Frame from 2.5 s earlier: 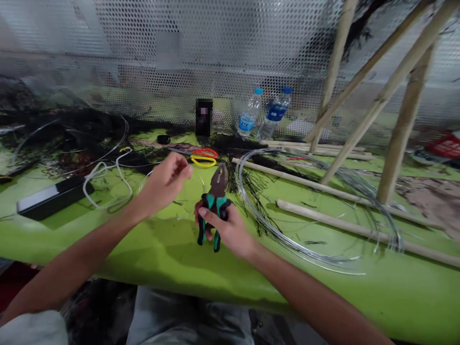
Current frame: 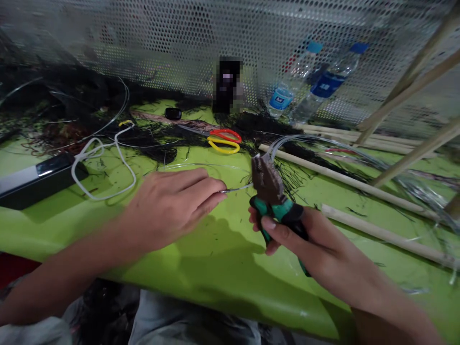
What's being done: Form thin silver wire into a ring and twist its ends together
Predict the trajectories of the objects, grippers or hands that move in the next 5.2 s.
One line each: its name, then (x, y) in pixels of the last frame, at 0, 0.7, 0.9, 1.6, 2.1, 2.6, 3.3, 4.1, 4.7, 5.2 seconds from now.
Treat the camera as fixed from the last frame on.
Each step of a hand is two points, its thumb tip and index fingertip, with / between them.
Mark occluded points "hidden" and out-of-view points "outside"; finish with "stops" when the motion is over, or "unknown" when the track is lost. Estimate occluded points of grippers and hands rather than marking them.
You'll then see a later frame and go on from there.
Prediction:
green-handled pliers: (275, 204) (261, 239) (251, 246) (245, 245) (248, 248) (244, 245) (242, 241) (241, 204) (235, 204) (231, 210)
silver wire ring: (201, 174) (167, 136) (174, 145) (172, 152) (172, 156) (171, 150) (171, 159) (176, 120) (189, 137) (192, 144)
left hand: (224, 196)/(219, 196) (202, 189)/(198, 195) (195, 205)/(197, 207) (201, 223)/(202, 214) (197, 223)/(202, 213) (198, 216)/(198, 215) (194, 198)/(180, 215) (191, 171)/(197, 168) (195, 191)/(201, 187) (189, 191)/(196, 189)
right hand: (257, 222)/(263, 236) (260, 252)/(272, 267) (253, 255)/(271, 280) (245, 254)/(258, 267) (244, 258)/(261, 277) (242, 256)/(262, 280) (230, 250)/(233, 260) (219, 210)/(219, 201) (221, 216)/(217, 200) (216, 216)/(214, 203)

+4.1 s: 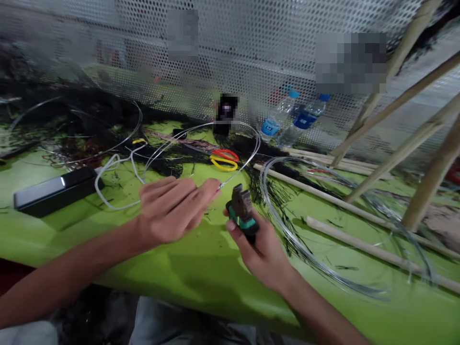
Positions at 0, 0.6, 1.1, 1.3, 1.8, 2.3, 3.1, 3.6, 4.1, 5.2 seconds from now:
green-handled pliers: (243, 215) (239, 214) (235, 220) (236, 222) (234, 219) (235, 215) (232, 219) (232, 219) (235, 221) (227, 227)
silver wire ring: (203, 153) (211, 165) (212, 169) (210, 170) (214, 173) (228, 183) (239, 199) (236, 199) (248, 206) (218, 177)
left hand: (211, 189)/(217, 187) (214, 203)/(218, 201) (210, 204)/(214, 202) (214, 206)/(215, 201) (214, 205)/(215, 202) (217, 201)/(217, 203) (224, 215)/(222, 219) (224, 216)/(223, 218) (228, 230)/(226, 232) (203, 181)/(205, 175)
right hand: (226, 219)/(224, 212) (227, 225)/(223, 212) (223, 224)/(222, 214) (223, 225)/(223, 219) (224, 224)/(221, 213) (219, 215)/(221, 202) (218, 220)/(219, 201) (220, 223)/(219, 202) (228, 223)/(224, 203) (234, 234)/(230, 224)

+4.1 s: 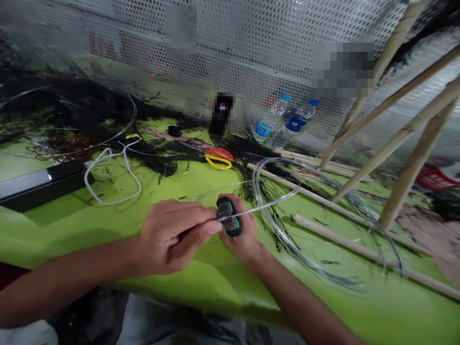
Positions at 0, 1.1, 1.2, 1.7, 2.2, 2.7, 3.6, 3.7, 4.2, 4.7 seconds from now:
green-handled pliers: (229, 217) (221, 224) (219, 225) (226, 230) stops
silver wire ring: (241, 199) (212, 172) (210, 171) (218, 168) (222, 170) (232, 166) (229, 173) (229, 170) (223, 173) (235, 152)
left hand: (221, 221)/(219, 225) (198, 176)/(200, 169) (195, 173)/(198, 165) (207, 140)/(209, 141) (193, 147)/(187, 172) (194, 147)/(195, 155) (197, 155)/(200, 163) (198, 154)/(199, 162) (190, 143)/(182, 169) (188, 141)/(185, 168)
right hand: (221, 219)/(218, 199) (227, 230)/(223, 221) (224, 234)/(227, 224) (269, 152)/(254, 161) (272, 155)/(271, 181) (282, 148)/(278, 180) (283, 157)/(264, 182) (281, 155)/(261, 168) (258, 145)/(254, 174) (296, 136)/(292, 171)

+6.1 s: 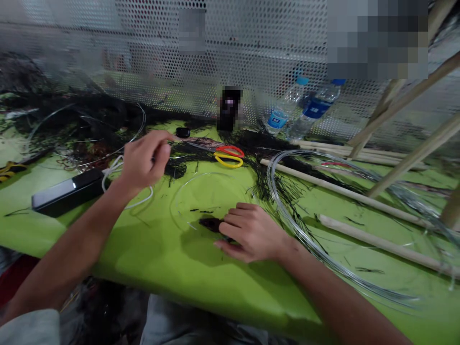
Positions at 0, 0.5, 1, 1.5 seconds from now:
right hand: (213, 241)/(227, 237) (215, 233)/(223, 229) (215, 236)/(223, 229) (216, 228)/(223, 229)

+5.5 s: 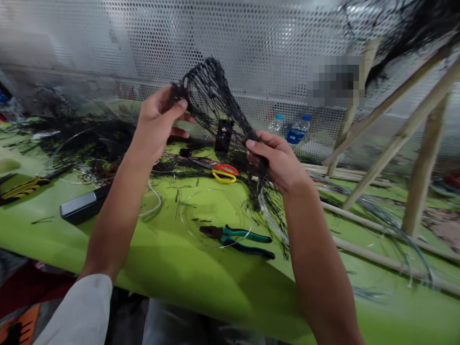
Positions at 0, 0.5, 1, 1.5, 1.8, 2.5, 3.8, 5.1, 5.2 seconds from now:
black netting piece: (214, 101) (233, 93) (232, 84) (179, 93) (200, 133) (244, 162) (249, 162) stops
left hand: (186, 101)/(187, 96) (101, 72)/(127, 96) (127, 74)/(163, 97) (210, 110)/(217, 106) (183, 95)/(189, 103) (192, 140)/(190, 129) unknown
right hand: (244, 142)/(246, 145) (287, 134)/(295, 142) (275, 119)/(286, 122) (208, 169)/(211, 121) (220, 151)/(224, 160) (257, 161)/(260, 158) (290, 165)/(293, 161) (312, 180)/(313, 174) (315, 179)/(317, 173)

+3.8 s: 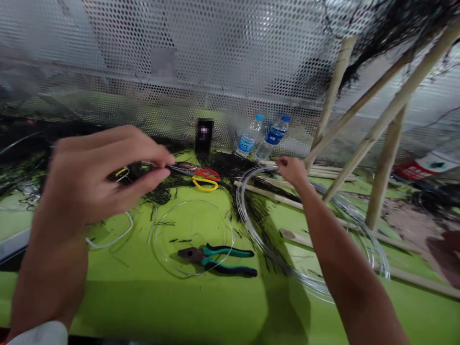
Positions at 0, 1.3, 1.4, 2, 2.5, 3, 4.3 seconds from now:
silver wire ring: (194, 237) (194, 237) (194, 237) (191, 244) (197, 237) (193, 234) (178, 165)
short thin straight wire: hidden hidden hidden hidden (263, 213) (262, 184) (240, 204)
right hand: (270, 166)/(272, 161) (290, 180)/(291, 174) (292, 179)/(294, 173) (362, 192)/(357, 189) (277, 288)/(273, 284) (240, 234)/(242, 238) (234, 204)/(233, 201)

